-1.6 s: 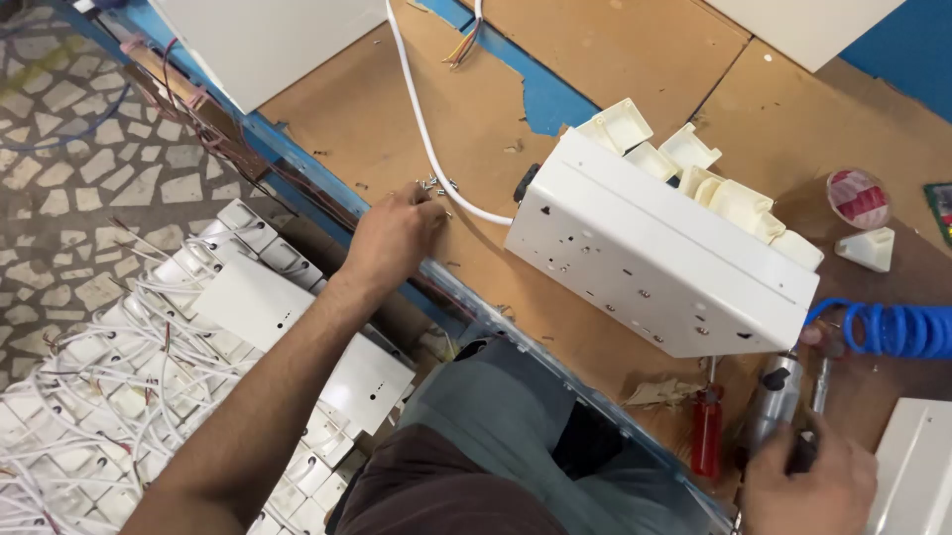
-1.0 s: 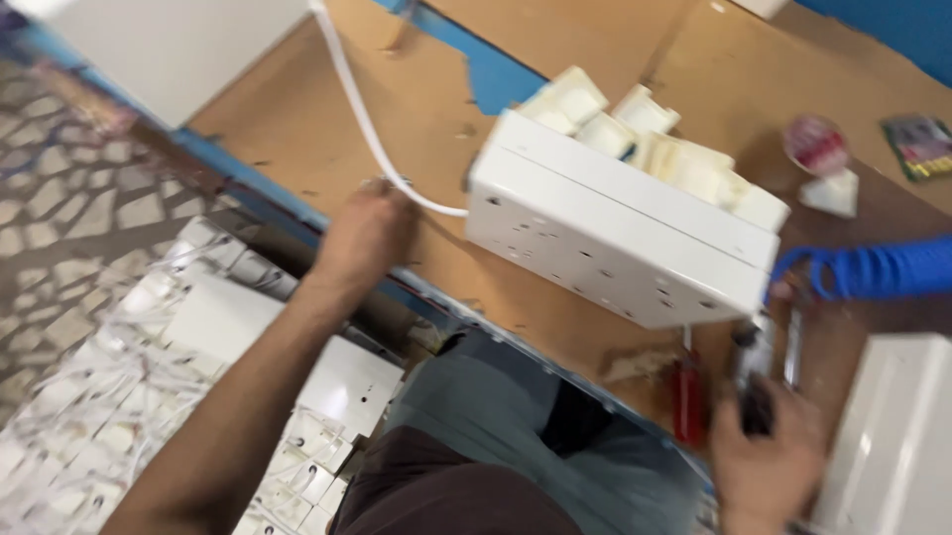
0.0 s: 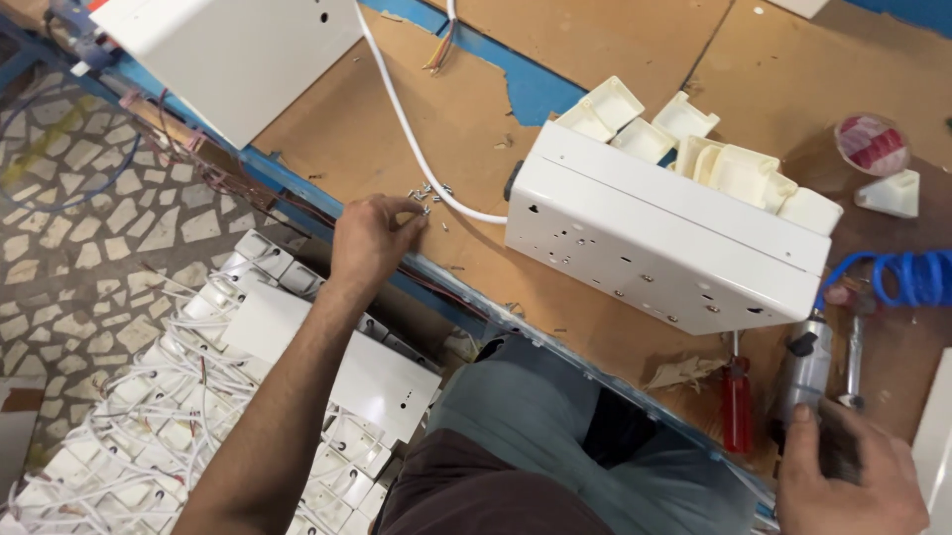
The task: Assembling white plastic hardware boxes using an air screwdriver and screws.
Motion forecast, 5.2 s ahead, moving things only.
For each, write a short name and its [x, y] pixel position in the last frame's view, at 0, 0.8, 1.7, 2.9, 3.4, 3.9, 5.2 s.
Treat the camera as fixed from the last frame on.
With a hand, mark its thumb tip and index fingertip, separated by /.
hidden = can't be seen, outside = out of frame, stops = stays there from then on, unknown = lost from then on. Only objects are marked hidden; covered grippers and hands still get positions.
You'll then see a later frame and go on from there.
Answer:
silver air screwdriver with blue hose: [805, 386] [835, 374] [815, 382] [877, 478] outside outside outside
small silver screw: hidden hidden hidden hidden hidden [742, 435] [793, 227]
left hand: [425, 224]/[419, 210] [552, 373]/[559, 378] [613, 415]/[626, 410] [681, 444]/[695, 447] [671, 439]/[684, 458] [729, 434]/[709, 421] [770, 273]/[766, 234]
right hand: [806, 424]/[827, 422] [777, 373]/[840, 360] [789, 388]/[829, 386] outside/[912, 466] outside/[940, 459] outside outside

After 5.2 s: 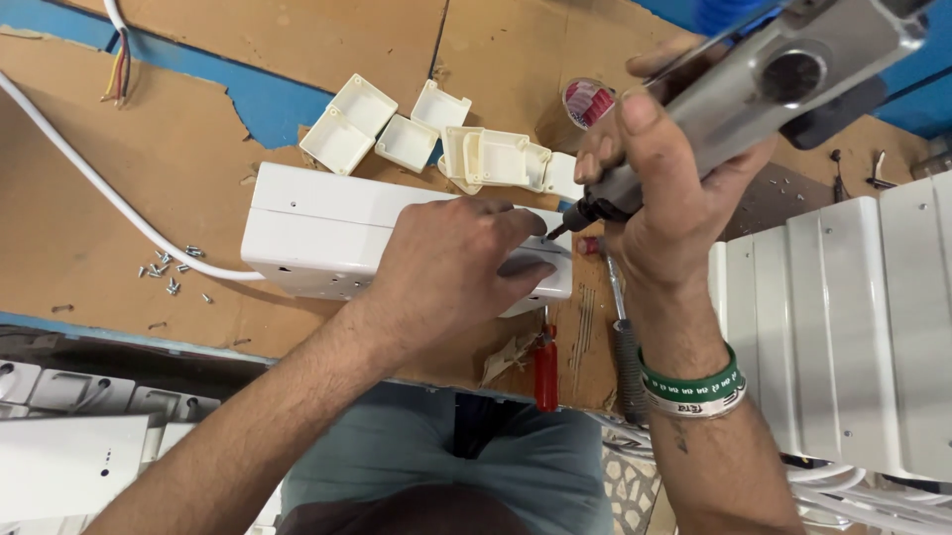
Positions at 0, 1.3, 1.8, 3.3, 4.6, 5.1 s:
silver air screwdriver with blue hose: [744, 104] [721, 109] [707, 100] [698, 125] [720, 415] [780, 516]
left hand: [543, 277]/[530, 237] [546, 248]/[532, 245] [549, 249]/[536, 242] [441, 352]/[461, 317] [461, 442]/[459, 426] [450, 443]/[464, 420]
right hand: [638, 109]/[659, 83] [587, 142]/[605, 111] [585, 134]/[594, 87] [591, 153]/[606, 117] [664, 384]/[620, 434] [702, 516]/[688, 425]

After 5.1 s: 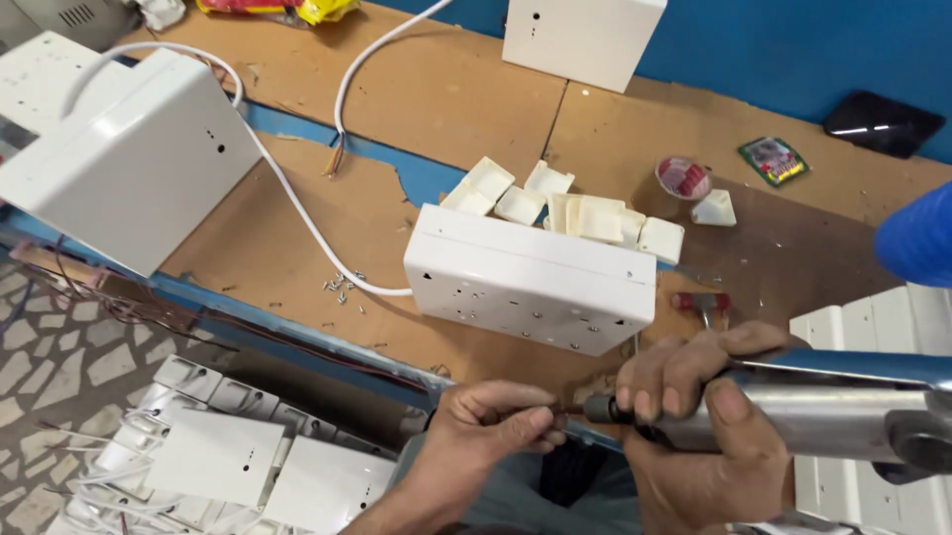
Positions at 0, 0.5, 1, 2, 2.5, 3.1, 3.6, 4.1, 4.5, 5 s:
white plastic box with cable: [530, 279] [530, 279] [530, 279] [518, 297] [528, 294] [525, 284] [530, 288] [541, 276] [541, 276] [542, 288]
silver air screwdriver with blue hose: [796, 413] [762, 396] [652, 192] [485, 94] [480, 104] [491, 90] [479, 92] [806, 194] [744, 348] [704, 347]
small silver screw: [558, 409] [546, 417] [489, 309] [449, 244] [453, 238] [452, 235] [453, 234] [452, 230] [452, 230] hidden
left hand: [537, 412]/[549, 401] [519, 409]/[536, 409] [463, 323]/[449, 270] [428, 255]/[395, 206] [427, 233]/[398, 201] [432, 233]/[387, 188] [435, 233]/[391, 189] [377, 283]/[337, 245] [507, 238]/[486, 187] [461, 245]/[459, 225]
right hand: [727, 403]/[725, 357] [692, 397]/[674, 346] [531, 211]/[542, 175] [404, 116]/[402, 102] [395, 142]/[402, 103] [408, 131]/[413, 108] [395, 134]/[397, 105] [737, 199]/[744, 195] [725, 358]/[768, 329] [669, 324]/[655, 311]

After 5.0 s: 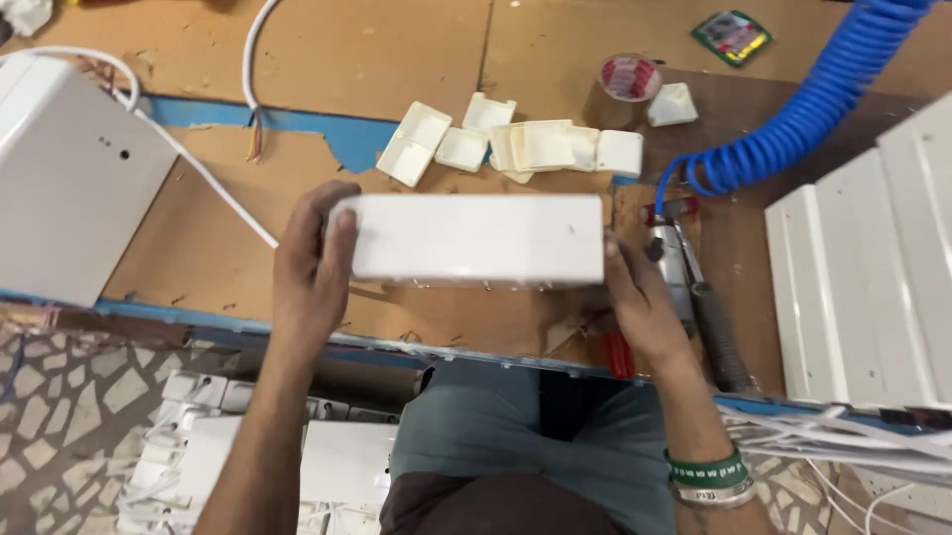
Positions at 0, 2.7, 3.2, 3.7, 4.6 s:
white plastic box with cable: [473, 239] [453, 223] stops
silver air screwdriver with blue hose: [672, 275] [672, 275] [672, 275] [663, 275] [686, 336]
right hand: [606, 253]/[598, 240] [610, 295]/[630, 269] [634, 293]/[654, 273] [652, 294]/[694, 269] [688, 293]/[657, 308]

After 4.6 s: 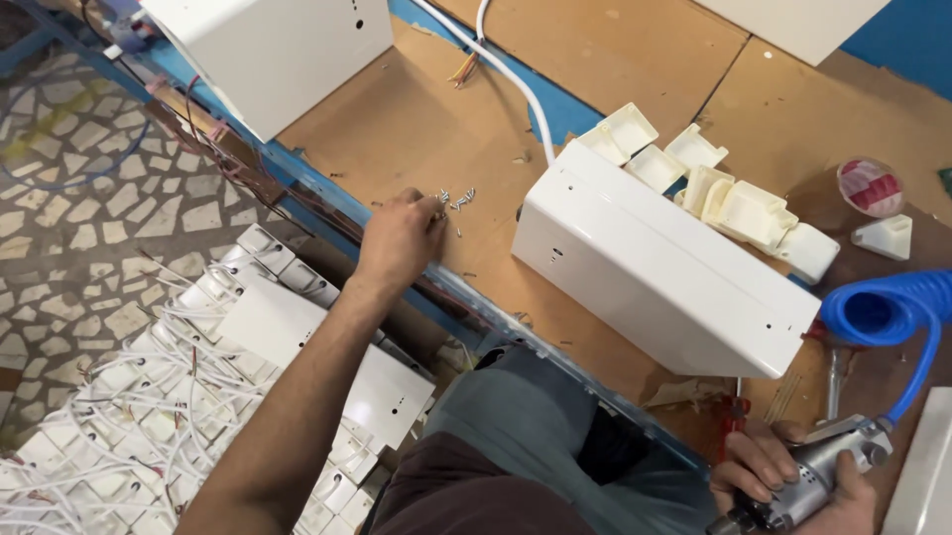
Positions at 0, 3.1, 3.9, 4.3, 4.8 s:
white plastic box with cable: [662, 265] [662, 265] [662, 265] [662, 265] [643, 283]
silver air screwdriver with blue hose: [803, 479] outside outside outside outside
small silver screw: hidden hidden [794, 397] [784, 375] [788, 368]
right hand: [847, 446]/[798, 440] outside outside outside [921, 340]/[936, 296]

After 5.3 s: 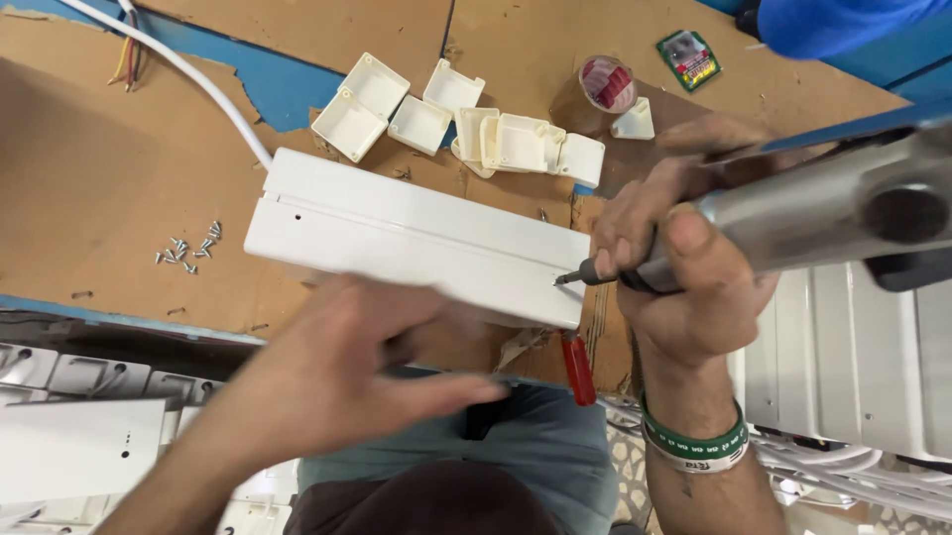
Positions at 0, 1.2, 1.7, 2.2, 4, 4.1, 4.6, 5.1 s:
white plastic box with cable: [419, 238] [411, 240] [415, 243] [415, 239] [401, 285] stops
silver air screwdriver with blue hose: [803, 215] [822, 250] [795, 238] [772, 278] hidden [708, 294] [713, 375] [663, 435]
small silver screw: [559, 281] [577, 285] [565, 276] [556, 274] [535, 300] stops
left hand: [480, 390]/[463, 322] [531, 334]/[490, 223] [540, 333]/[486, 229] [542, 329]/[488, 227] [126, 268]/[113, 251] [128, 267]/[120, 252] [138, 269]/[125, 263] [182, 324]/[178, 319]
right hand: [683, 220]/[677, 153] [779, 245]/[757, 171] [724, 228]/[716, 170] [675, 269]/[689, 197] unknown

